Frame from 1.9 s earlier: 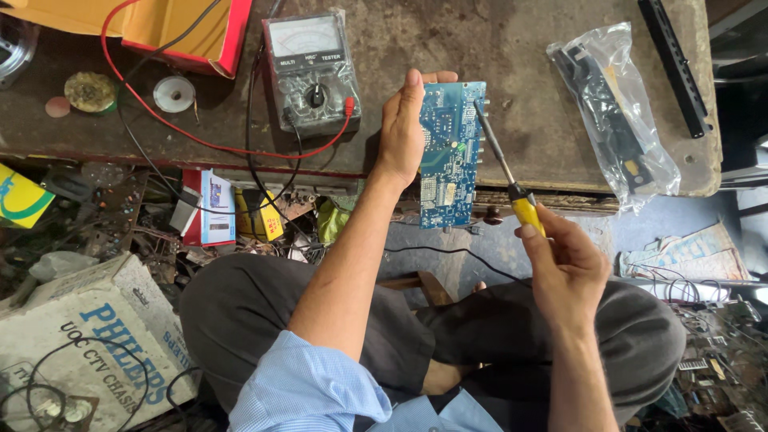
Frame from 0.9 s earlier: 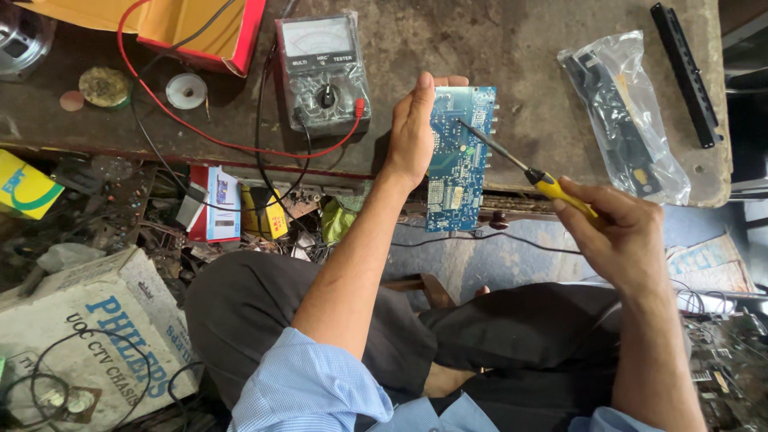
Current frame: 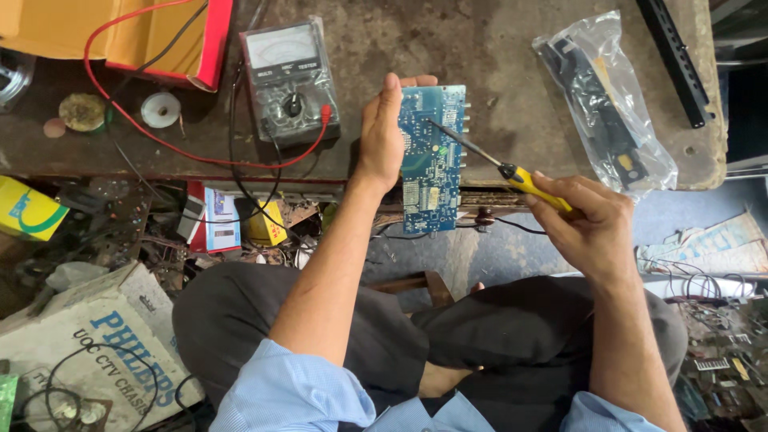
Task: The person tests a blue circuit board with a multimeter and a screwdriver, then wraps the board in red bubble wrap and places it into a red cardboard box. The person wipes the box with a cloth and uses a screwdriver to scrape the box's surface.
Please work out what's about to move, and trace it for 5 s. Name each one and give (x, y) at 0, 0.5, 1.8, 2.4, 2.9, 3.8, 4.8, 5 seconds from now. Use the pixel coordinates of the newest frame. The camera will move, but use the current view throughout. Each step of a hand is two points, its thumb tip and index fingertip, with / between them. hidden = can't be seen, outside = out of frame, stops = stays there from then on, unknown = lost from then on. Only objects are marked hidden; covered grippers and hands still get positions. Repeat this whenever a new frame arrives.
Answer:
blue circuit board: (432, 158) (430, 159) (415, 151) (393, 121) (428, 111) stops
yellow-handled soldering iron: (510, 173) (502, 174) (504, 178) (638, 255) (499, 272) hidden hidden hidden
red bubble wrap pouch: hidden hidden hidden hidden hidden outside (235, 133) (290, 153)
left hand: (388, 77)/(432, 83) (384, 78)/(429, 83) (366, 68)/(409, 75) (485, 148)/(485, 102) (425, 226)/(415, 221) (402, 250)/(403, 247) unknown
right hand: (531, 198)/(537, 174) (525, 198)/(530, 173) (523, 211)/(534, 191) (563, 293)/(621, 273) (473, 300)/(497, 272) (453, 184)/(460, 171) (445, 285)/(434, 245) (471, 285)/(436, 209)

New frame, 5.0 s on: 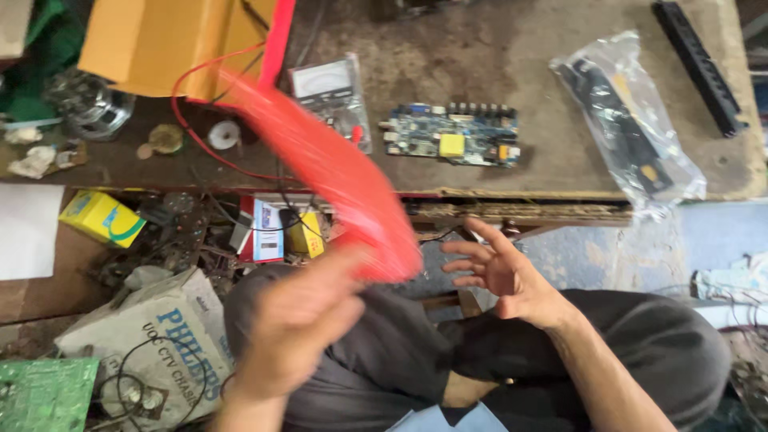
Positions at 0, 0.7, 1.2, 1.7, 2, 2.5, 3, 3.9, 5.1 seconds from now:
blue circuit board: (452, 134) (452, 134) (452, 134) (452, 134) (452, 134) (446, 126) (482, 136) (519, 233) hidden
red bubble wrap pouch: (330, 174) (445, 235) (466, 243) (433, 239) (427, 261) (392, 269) (381, 246) (446, 154) (458, 167)
left hand: (333, 303)/(338, 258) (393, 273)/(392, 265) (478, 310)/(458, 259) (399, 255)/(398, 252) (398, 279)/(387, 285) (364, 298)/(351, 308) (372, 277)/(359, 290) (455, 199)/(445, 196) (493, 257)/(488, 231)
right hand: (496, 297)/(463, 225) (488, 247)/(473, 237) (466, 268)/(457, 268) (488, 250)/(481, 251) (509, 221)/(522, 198) (443, 157)/(464, 86) (478, 168)/(515, 105) (520, 227)/(518, 210) (467, 227)/(472, 192)

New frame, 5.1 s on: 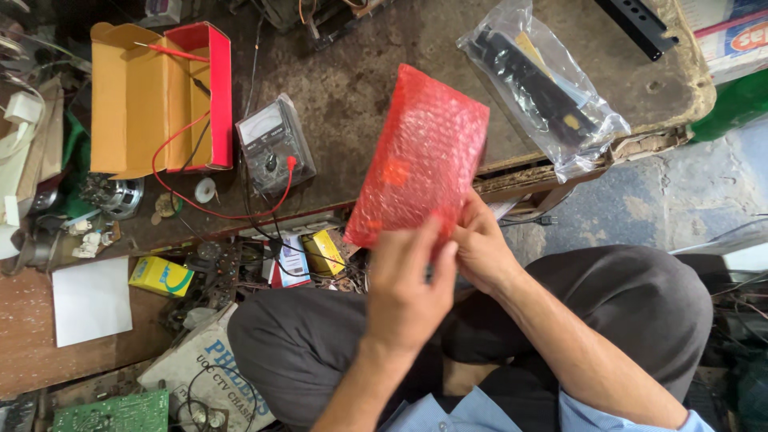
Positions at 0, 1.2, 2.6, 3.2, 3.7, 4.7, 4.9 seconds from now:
red bubble wrap pouch: (420, 162) (455, 184) (450, 186) (451, 182) (454, 183) (590, 240) (503, 227)
red cardboard box: (164, 100) (164, 100) (164, 100) (175, 102) (145, 93) (410, 196) (399, 193)
red and black multimeter probe leads: (170, 138) (152, 162) (200, 186) (278, 141) stops
left hand: (440, 244)/(425, 220) (229, 129)/(206, 106) outside (203, 143)/(218, 172) (136, 131)/(164, 141) (429, 281)/(426, 265) (435, 286)/(429, 261)
right hand: (435, 218)/(437, 182) (446, 218)/(446, 193) (438, 220)/(439, 194) (439, 217)/(439, 192) (443, 218)/(444, 191) (586, 275)/(597, 235) (499, 246)/(512, 208)

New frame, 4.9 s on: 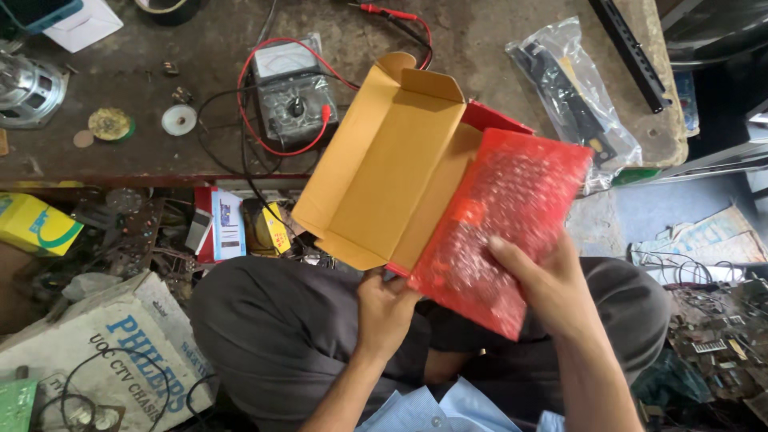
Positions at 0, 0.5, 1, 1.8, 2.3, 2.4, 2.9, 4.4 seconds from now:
red bubble wrap pouch: (504, 228) (474, 205) (460, 203) (455, 209) (472, 224) (459, 222) hidden hidden
red cardboard box: (408, 178) (416, 187) (420, 184) (437, 178) (465, 168) (466, 164) (464, 174) (479, 123)
remote control in clear plastic bag: (570, 98) (570, 98) (570, 98) (574, 91) (504, 174) (472, 202) (482, 206) (486, 158)
black plastic panel strip: (630, 52) (630, 52) (630, 52) (630, 52) (630, 52) (630, 52) (630, 52) (641, 66)
left hand: (424, 277)/(415, 252) (427, 281)/(416, 248) (424, 276)/(415, 245) (379, 236)/(378, 212) (381, 203)/(393, 186) (370, 197)/(386, 178) (384, 209)/(380, 181) (402, 168)/(391, 153)
right hand: (502, 245)/(511, 213) (469, 228)/(505, 221) (458, 227)/(479, 196) (589, 135)/(602, 92) (558, 188)/(540, 155) (524, 213)/(503, 182) (489, 216)/(490, 194) (662, 115)/(668, 105)

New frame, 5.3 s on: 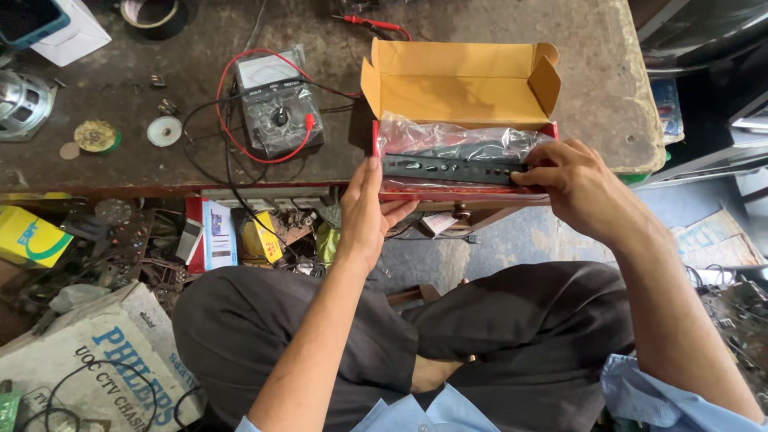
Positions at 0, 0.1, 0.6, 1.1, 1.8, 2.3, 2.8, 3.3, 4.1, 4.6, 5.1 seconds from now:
red cardboard box: (462, 126) (462, 127) (458, 115) (457, 169) (450, 168) (460, 158) (466, 125) (467, 117) (466, 153) (466, 159) (460, 160)
left hand: (377, 165)/(385, 153) (390, 166)/(386, 153) (388, 172)/(380, 148) (345, 192)/(369, 172) (358, 163)/(362, 152) (341, 189)/(334, 144) (353, 116)/(354, 113) (369, 112)/(360, 69) (390, 216)/(382, 135) (378, 212)/(381, 142) (382, 212)/(387, 143)
right hand: (554, 185)/(517, 177) (554, 186)/(521, 178) (617, 99)/(547, 81) (630, 116)/(556, 97) (570, 157)/(567, 130) (519, 180)/(565, 123) (524, 164)/(556, 124) (521, 163)/(549, 125) (529, 163)/(572, 131) (538, 166)/(560, 125) (550, 188)/(539, 149)

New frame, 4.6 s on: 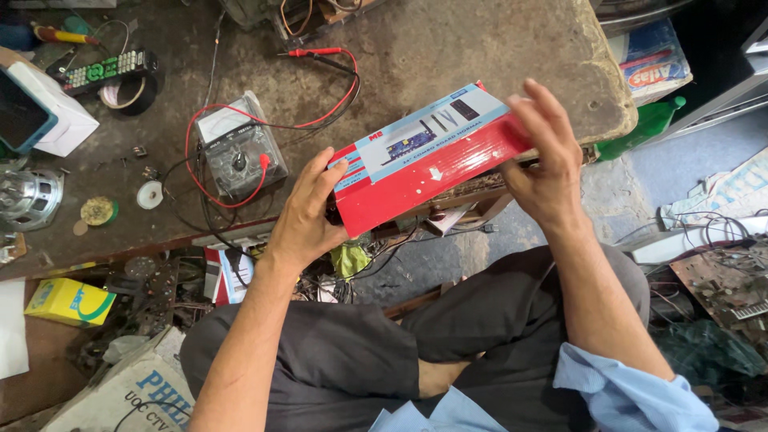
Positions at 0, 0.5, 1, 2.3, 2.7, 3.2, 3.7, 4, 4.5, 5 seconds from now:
red cardboard box: (430, 158) (425, 160) (449, 139) (438, 140) (453, 143) (424, 147) (398, 179) (392, 167) (394, 169) (436, 139)
left hand: (362, 226)/(344, 160) (365, 224)/(349, 160) (385, 225)/(338, 140) (409, 205)/(375, 146) (418, 201)/(397, 142) (391, 212)/(355, 141) (350, 242)/(307, 176) (345, 231)/(305, 171) (348, 223)/(305, 167) (386, 216)/(366, 149)
right hand: (506, 149)/(512, 105) (523, 169)/(498, 134) (491, 146)/(530, 95) (489, 168)/(567, 106) (430, 184)/(418, 170) (447, 162)/(450, 125) (480, 140)/(481, 127) (496, 134)/(499, 126) (494, 130)/(497, 131) (507, 134)/(522, 108)

